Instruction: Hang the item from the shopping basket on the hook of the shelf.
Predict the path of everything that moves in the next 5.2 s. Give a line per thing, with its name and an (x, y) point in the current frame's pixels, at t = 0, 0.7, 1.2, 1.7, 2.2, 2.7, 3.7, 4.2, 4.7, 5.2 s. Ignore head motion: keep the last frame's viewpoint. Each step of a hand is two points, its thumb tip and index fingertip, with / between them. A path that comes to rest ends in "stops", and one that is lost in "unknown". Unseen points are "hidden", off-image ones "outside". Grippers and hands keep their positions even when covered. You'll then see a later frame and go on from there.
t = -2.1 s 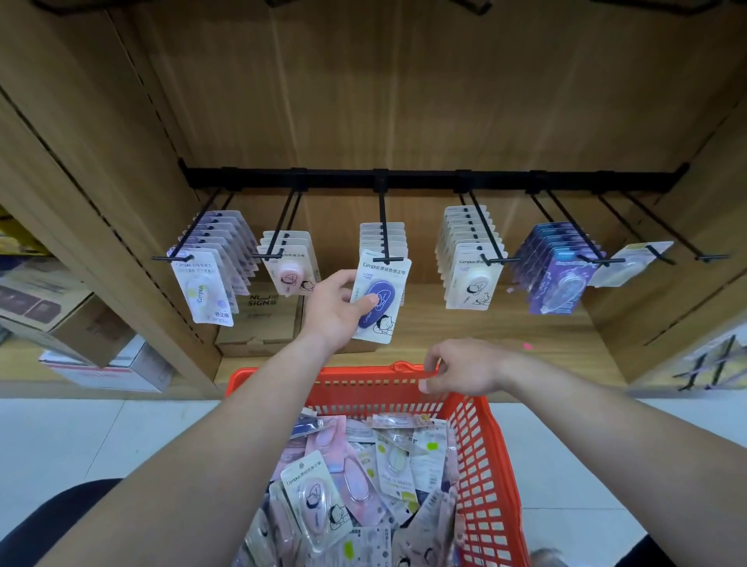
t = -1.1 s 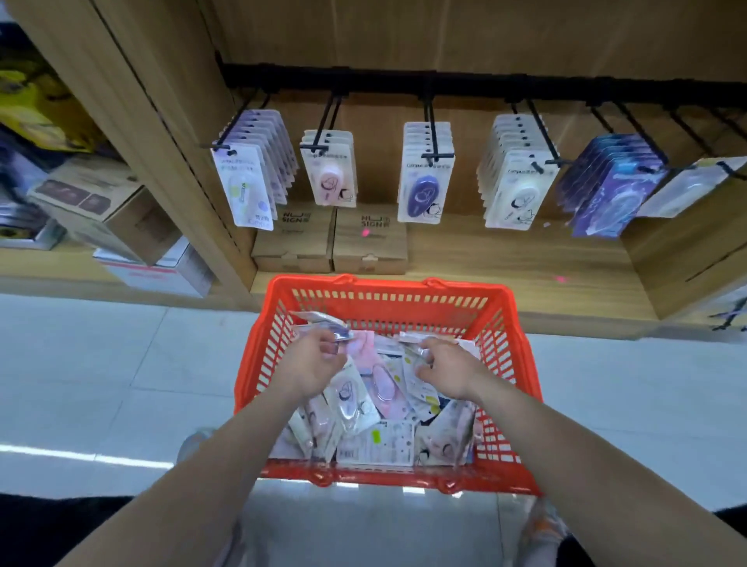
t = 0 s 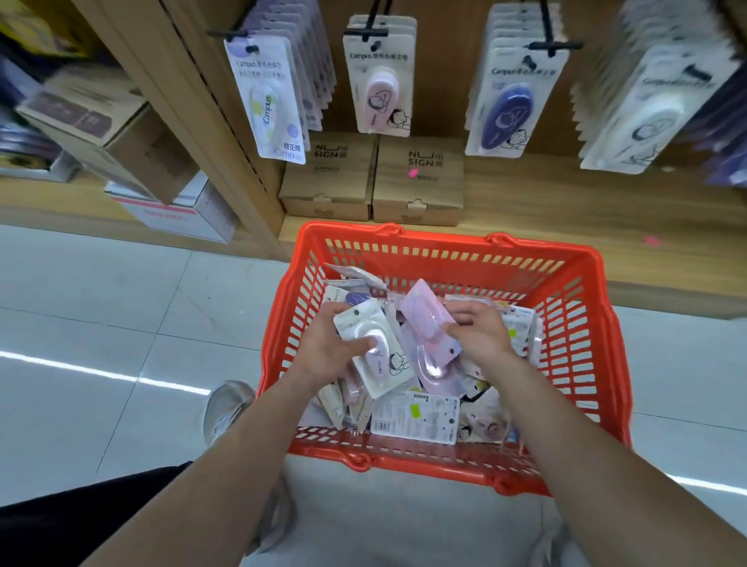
pink correction tape on white card: (375, 348) (422, 373) (363, 352) (375, 349) (376, 350) (409, 313) outside outside outside (231, 93)
pink correction tape pack: (430, 321) (479, 349) (410, 321) (363, 302) (362, 295) (379, 243) outside outside outside (158, 29)
pink correction tape pack: (434, 372) (434, 372) (434, 372) (429, 356) (449, 325) (482, 312) outside outside outside outside
left hand: (373, 345)/(353, 315) (430, 362)/(416, 333) (375, 338)/(349, 326) (384, 335)/(375, 322) (383, 336)/(371, 319) (418, 285)/(395, 269) outside outside outside (183, 27)/outside
right hand: (444, 330)/(443, 311) (468, 291)/(448, 319) (446, 342)/(443, 331) (420, 352)/(420, 314) (460, 307)/(466, 270) (468, 343)/(465, 292) outside outside outside (281, 103)/(295, 80)

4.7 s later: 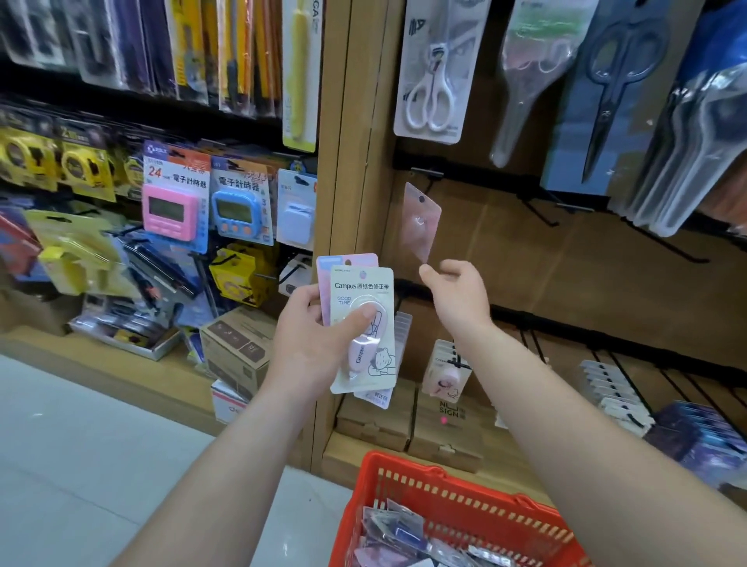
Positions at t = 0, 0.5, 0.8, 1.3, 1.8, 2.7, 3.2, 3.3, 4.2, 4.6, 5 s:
pink correction tape on white card: (363, 330) (433, 416) (536, 474) (624, 465) (626, 469) (449, 397) (454, 384) (448, 377) stops
pink correction tape pack: (328, 271) (403, 378) (450, 431) (513, 441) (514, 435) (387, 399) (392, 359) (404, 332) (410, 246) (413, 239) (423, 231)
left hand: (374, 305)/(349, 292) (417, 381)/(406, 365) (458, 427)/(449, 412) (521, 444)/(513, 424) (525, 434)/(512, 413) (389, 403)/(381, 387) (394, 358)/(381, 343) (403, 332)/(395, 315) (413, 242)/(398, 217) (414, 231)/(400, 207) (421, 254)/(384, 229)
right hand: (425, 262)/(437, 261) (447, 417)/(450, 404) (543, 470)/(549, 460) (638, 465)/(646, 463) (644, 468)/(646, 462) (458, 394)/(462, 387) (462, 384)/(470, 399) (466, 393)/(479, 392) (468, 389)/(474, 387) (468, 391)/(472, 389) (484, 407)/(490, 403)

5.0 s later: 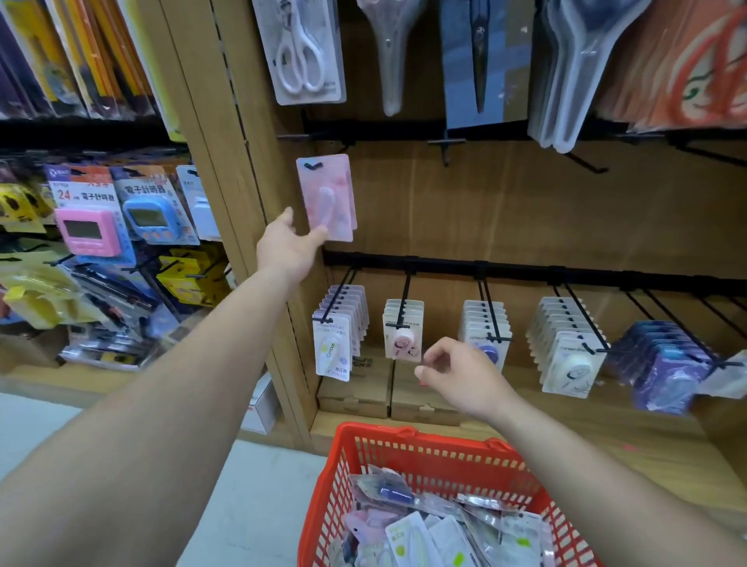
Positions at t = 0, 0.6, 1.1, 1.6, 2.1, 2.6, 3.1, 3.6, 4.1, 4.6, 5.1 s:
white correction tape on white card: hidden hidden hidden (404, 519) (421, 561) (470, 536) (534, 473) (510, 524) (513, 497) (511, 493) (517, 499)
blue correction tape on white card: (394, 496) (394, 496) (392, 496) (396, 560) (413, 548) (437, 531) (474, 505) (437, 483) (450, 456) stops
pink correction tape pack: hidden hidden hidden (378, 501) (399, 523) (387, 526) (421, 536) outside (427, 548) outside (456, 541)
pink correction tape pack: hidden hidden hidden hidden hidden hidden hidden hidden (393, 492) outside (418, 472)
left hand: (325, 225)/(289, 206) (382, 551)/(371, 517) (391, 492)/(381, 489) (395, 530)/(359, 493) (402, 531)/(387, 551) (389, 534)/(369, 502) (443, 532)/(433, 518) (449, 542)/(437, 523) (450, 532)/(421, 489) (468, 555)/(448, 491) (474, 538)/(430, 469)
right hand: (415, 366)/(423, 361) (441, 522)/(447, 511) (404, 487)/(400, 493) (409, 521)/(428, 487) outside/(421, 522) (477, 543)/(482, 512) (544, 483)/(528, 444) (503, 551)/(522, 505) (506, 500)/(486, 484) (498, 498)/(477, 460) (502, 502)/(479, 464)

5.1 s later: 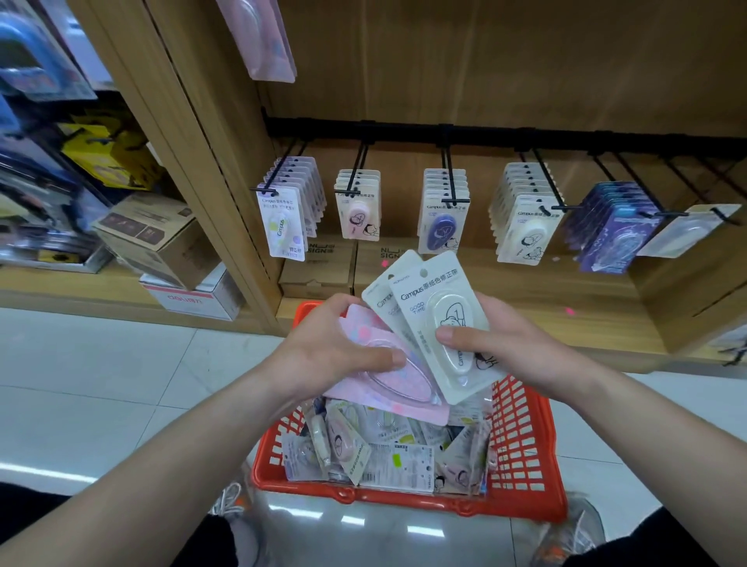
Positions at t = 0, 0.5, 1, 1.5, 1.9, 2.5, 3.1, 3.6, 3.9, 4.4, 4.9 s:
white correction tape on white card: (448, 326) (416, 335) (436, 312) (444, 318) (526, 300) (543, 251) (530, 229) stops
blue correction tape on white card: (391, 292) (391, 272) (398, 295) (399, 297) (438, 287) (436, 280) (425, 280) (411, 288) (398, 279) (441, 245) (443, 239)
pink correction tape pack: (394, 372) (347, 316) (354, 306) (372, 280) (400, 260) (402, 260) (390, 262) (378, 267) (356, 295) (340, 303) (344, 298)
pink correction tape pack: (360, 318) (336, 383) (339, 360) hidden hidden hidden hidden hidden (366, 348) hidden hidden
left hand: (408, 364)/(375, 318) (365, 278)/(360, 271) (372, 291)/(349, 272) (418, 298)/(406, 278) (456, 290)/(435, 265) (449, 282)/(429, 261) (436, 283)/(417, 265) (421, 285)/(402, 273) (365, 274)/(359, 266) (341, 276)/(332, 266) (347, 272)/(334, 259)
right hand: (438, 335)/(420, 308) (399, 329)/(394, 310) (434, 314)/(419, 299) (431, 320)/(429, 293) (518, 289)/(517, 282) (544, 254)/(543, 241) (500, 258)/(499, 271) (425, 281)/(437, 291) (414, 271)/(418, 277) (454, 239)/(462, 240) (454, 229)/(464, 234)

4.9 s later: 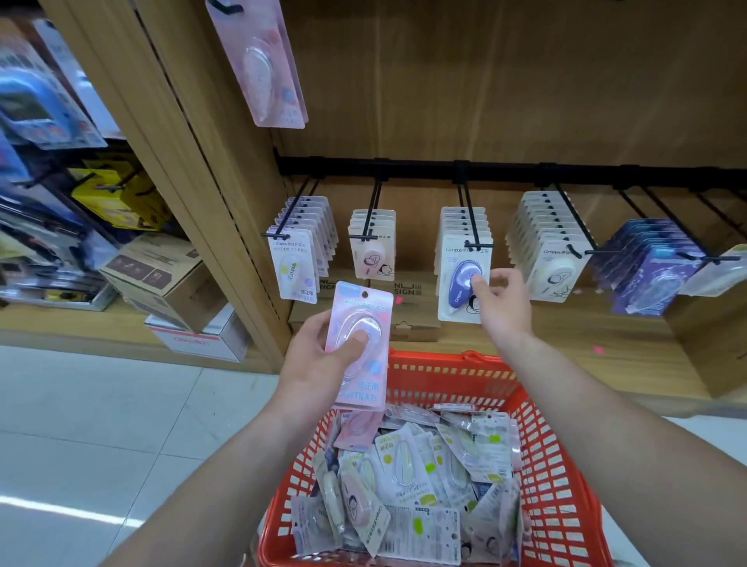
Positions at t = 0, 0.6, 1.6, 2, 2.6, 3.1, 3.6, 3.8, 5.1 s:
pink correction tape pack: (358, 345) (368, 322) (288, 93) (292, 100) (297, 85) (297, 85) (297, 85) hidden hidden
pink correction tape pack: hidden (326, 303) (129, 164) (150, 174) (170, 142) (219, 67) (233, 68) (245, 63) hidden
left hand: (364, 327)/(350, 311) (375, 319)/(343, 295) (121, 165)/(95, 127) (131, 171)/(115, 138) (148, 132)/(132, 110) (201, 43)/(180, 21) (215, 33)/(193, 19) (229, 81)/(190, 64) (366, 503)/(371, 471)
right hand: (476, 272)/(486, 276) (377, 316)/(378, 324) (231, 41)/(238, 26) (238, 50)/(246, 53) (252, 110)/(277, 106) (305, 149)/(324, 133) (319, 179)/(338, 164) (336, 197)/(355, 185) (415, 466)/(426, 452)

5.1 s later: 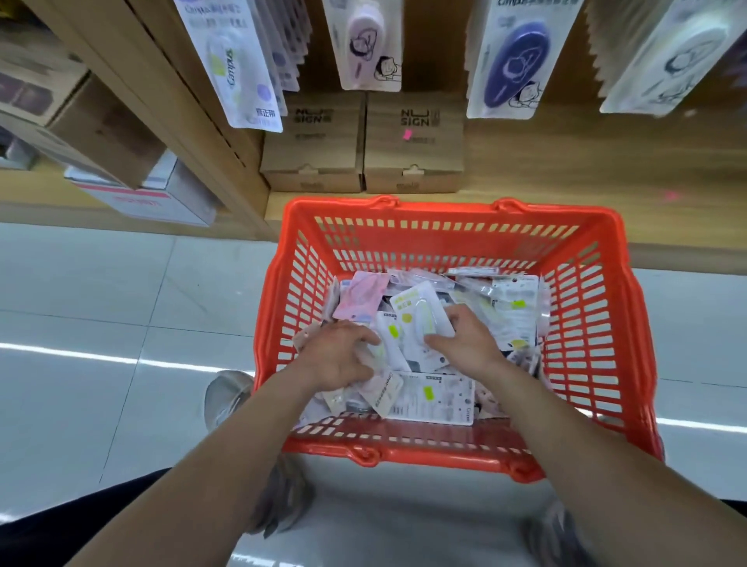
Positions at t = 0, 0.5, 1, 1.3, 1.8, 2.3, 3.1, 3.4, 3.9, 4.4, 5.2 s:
green correction tape pack with yellow label: (423, 324) (456, 296) (481, 353) (453, 356) (385, 335) (402, 346) (402, 335) (407, 323) hidden hidden hidden
pink correction tape on white card: (371, 372) (376, 347) (399, 329) (432, 325) hidden hidden hidden hidden hidden hidden hidden
Campus correction tape pack with purple label: (428, 397) (428, 397) (428, 397) (428, 397) (430, 398) (446, 363) (429, 353) (425, 351) (399, 330) (405, 336) (437, 303)
green correction tape pack with yellow label: hidden hidden hidden hidden (482, 318) hidden hidden hidden (487, 319) (484, 327) (564, 355)
left hand: (370, 373)/(375, 341) (385, 327)/(372, 336) (387, 307)/(390, 322) (459, 344)/(433, 334) (391, 338)/(372, 323) (411, 350)/(388, 327) (407, 329)/(399, 314) (430, 353)/(392, 313) (402, 332)/(385, 308) (408, 337)/(388, 314) (443, 302)/(431, 254)
right hand: (425, 336)/(438, 321) (461, 310)/(463, 291) (502, 367)/(504, 335) (456, 357)/(478, 313) (449, 398)/(449, 376) (448, 335)/(464, 343) (441, 335)/(458, 332) (435, 329)/(453, 329) (502, 314)/(499, 318) (472, 346)/(505, 313) (535, 301)/(550, 289)

